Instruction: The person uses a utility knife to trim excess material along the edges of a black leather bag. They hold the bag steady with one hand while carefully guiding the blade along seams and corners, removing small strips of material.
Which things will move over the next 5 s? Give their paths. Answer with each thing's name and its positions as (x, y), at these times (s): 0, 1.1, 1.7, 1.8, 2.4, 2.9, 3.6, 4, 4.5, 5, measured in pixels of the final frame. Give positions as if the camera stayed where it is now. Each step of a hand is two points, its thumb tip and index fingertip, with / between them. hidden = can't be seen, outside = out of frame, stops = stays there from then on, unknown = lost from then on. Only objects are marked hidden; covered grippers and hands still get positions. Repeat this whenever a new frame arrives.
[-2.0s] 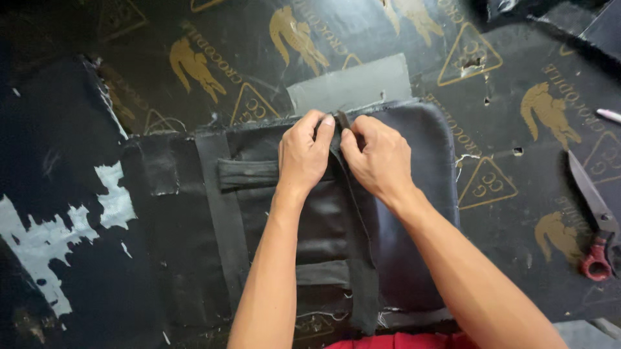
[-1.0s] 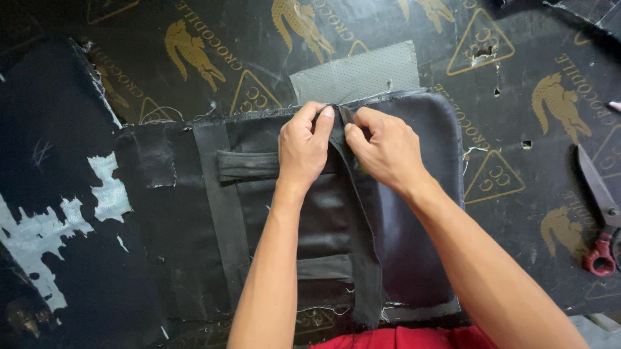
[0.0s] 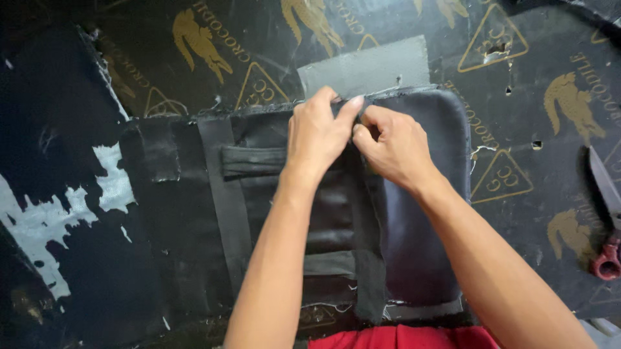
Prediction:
black leather bag panel with straps: (266, 209) (267, 207) (265, 209) (265, 209) (265, 209) (276, 217) (309, 123) (350, 79) stops
utility knife with yellow-green handle: (366, 145) (360, 136) (359, 140) (359, 137) (353, 130) (424, 149) hidden hidden (471, 191) (457, 185)
left hand: (364, 90)/(339, 96) (339, 93)/(337, 98) (340, 89)/(338, 97) (340, 88)/(338, 96) (340, 86)/(339, 95) (368, 109)/(337, 104) (444, 102)/(449, 96) (423, 188)/(435, 174) (430, 196)/(439, 180) (421, 203)/(433, 189)
right hand: (348, 119)/(360, 123) (348, 117)/(365, 125) (342, 120)/(361, 128) (342, 115)/(361, 124) (334, 110)/(353, 115) (426, 124)/(421, 120) (349, 271)/(336, 244) (440, 249)/(434, 240) (456, 191)/(461, 177) (440, 186)/(436, 189)

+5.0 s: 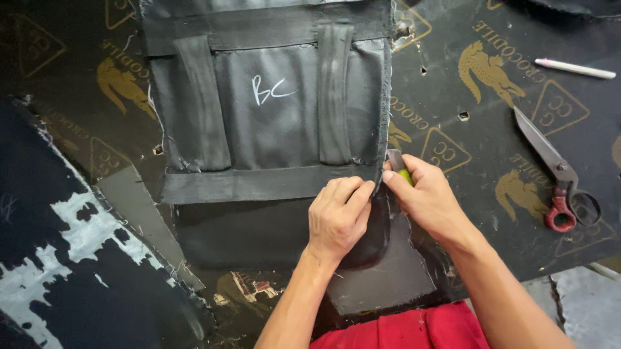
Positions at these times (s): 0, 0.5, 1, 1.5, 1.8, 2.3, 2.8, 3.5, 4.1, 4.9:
utility knife with yellow-green handle: (402, 172) (404, 178) (412, 180) (398, 187) (397, 185) (398, 192) (405, 190) (375, 207) (376, 201) (374, 206)
left hand: (367, 197)/(371, 182) (378, 182)/(372, 178) (372, 191)/(371, 184) (376, 191)/(373, 182) (376, 190)/(373, 182) (376, 189)/(373, 181) (375, 178)/(370, 172) (368, 175)/(363, 176) stops
right hand: (386, 175)/(384, 178) (389, 178)/(389, 180) (405, 186)/(398, 166) (394, 192)/(398, 169) (392, 192)/(396, 167) (393, 197)/(397, 174) (406, 190)/(410, 181) (376, 192)/(388, 201) (380, 184)/(389, 200) (375, 188)/(387, 200)

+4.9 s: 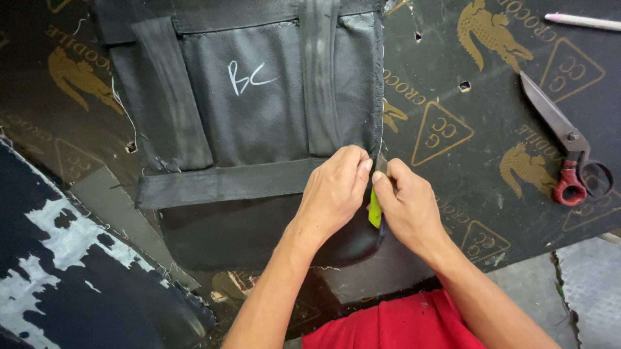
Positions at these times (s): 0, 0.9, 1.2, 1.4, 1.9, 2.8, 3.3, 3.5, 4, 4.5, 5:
black leather bag panel with straps: (251, 79) (262, 106) stops
utility knife with yellow-green handle: (376, 194) (398, 183) (400, 183) (403, 185) (401, 187) (392, 196) (392, 198) (390, 198) (389, 198) (395, 204) (407, 195)
left hand: (368, 161)/(362, 162) (384, 246)/(383, 252) (349, 222)/(376, 225) (357, 221)/(379, 222) (366, 206)/(371, 205) (369, 211)/(372, 214) (369, 211)/(371, 215) (368, 211)/(371, 214) (367, 211)/(370, 214) (368, 209)/(371, 215) (390, 214)/(367, 207)
right hand: (377, 174)/(390, 186) (381, 185)/(386, 196) (385, 187)/(389, 197) (385, 187)/(387, 197) (381, 187)/(381, 196) (397, 202)/(396, 198) (391, 203)/(387, 201) (390, 202)/(388, 199) (389, 203)/(386, 203) (396, 206)/(395, 206) (397, 201)/(387, 192)

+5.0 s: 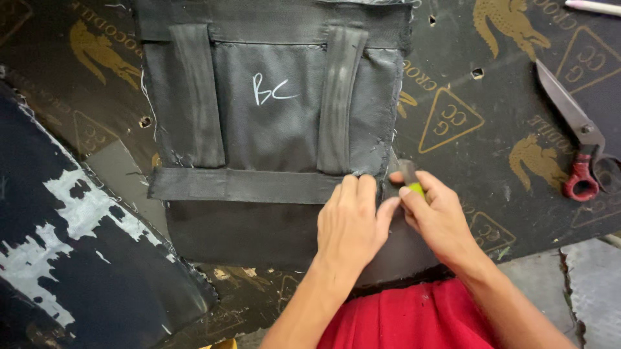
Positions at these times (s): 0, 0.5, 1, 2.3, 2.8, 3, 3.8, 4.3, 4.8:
black leather bag panel with straps: (273, 90) (274, 91) (280, 97) (301, 97) stops
utility knife with yellow-green handle: (413, 184) (409, 190) (410, 185) (457, 194) (423, 186) (422, 188) (423, 183) (426, 188) (421, 179)
left hand: (394, 201)/(372, 193) (374, 187)/(367, 187) (377, 191)/(374, 194) (428, 158)/(422, 158) (427, 157)/(421, 157) stops
right hand: (403, 190)/(393, 180) (394, 192)/(394, 181) (392, 190)/(389, 192) (465, 191)/(445, 176) (425, 180)/(426, 192) (423, 180)/(425, 198) (423, 178)/(425, 193) (426, 182)/(428, 196) (419, 178)/(427, 192)

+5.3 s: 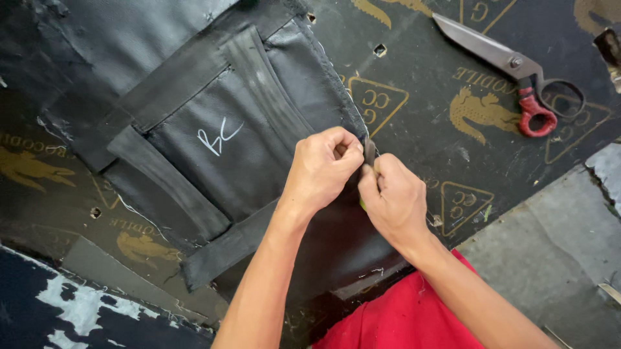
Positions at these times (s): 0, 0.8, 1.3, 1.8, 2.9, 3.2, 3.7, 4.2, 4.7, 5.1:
utility knife with yellow-green handle: (368, 167) (368, 167) (366, 162) (366, 161) (394, 151) (455, 104) (479, 98) stops
large red-handled scissors: (515, 63) (515, 63) (515, 63) (515, 63) (515, 63) (515, 63) (516, 46) (460, 155) (405, 199) (406, 199)
right hand: (366, 166)/(378, 177) (367, 168)/(378, 179) (366, 165)/(380, 176) (364, 159)/(381, 172) (378, 154)/(383, 144) (434, 110)/(446, 92) (474, 41)/(497, 19) (434, 140)/(436, 140) (383, 185)/(385, 182) (380, 173)/(386, 167)

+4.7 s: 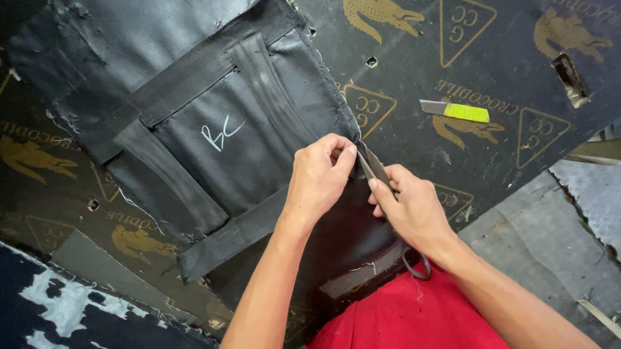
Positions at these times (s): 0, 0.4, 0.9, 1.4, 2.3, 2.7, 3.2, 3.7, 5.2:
large red-handled scissors: (393, 199) (393, 199) (421, 199) (431, 211) (423, 175) (420, 175) (477, 164) (479, 135) (488, 69)
left hand: (352, 145)/(349, 147) (354, 149)/(352, 149) (355, 151)/(352, 149) (344, 151)/(343, 150) (351, 151)/(344, 154) (353, 152)/(352, 151) (360, 156)/(357, 154) (362, 156)/(358, 154) (356, 152)/(353, 149)
right hand: (373, 184)/(374, 183) (370, 173)/(376, 169) (369, 163)/(383, 171) (375, 180)/(386, 176) (366, 156)/(366, 151) (366, 153)/(370, 145) (380, 150)/(391, 146) (372, 153)/(389, 147) (409, 106)/(396, 90)

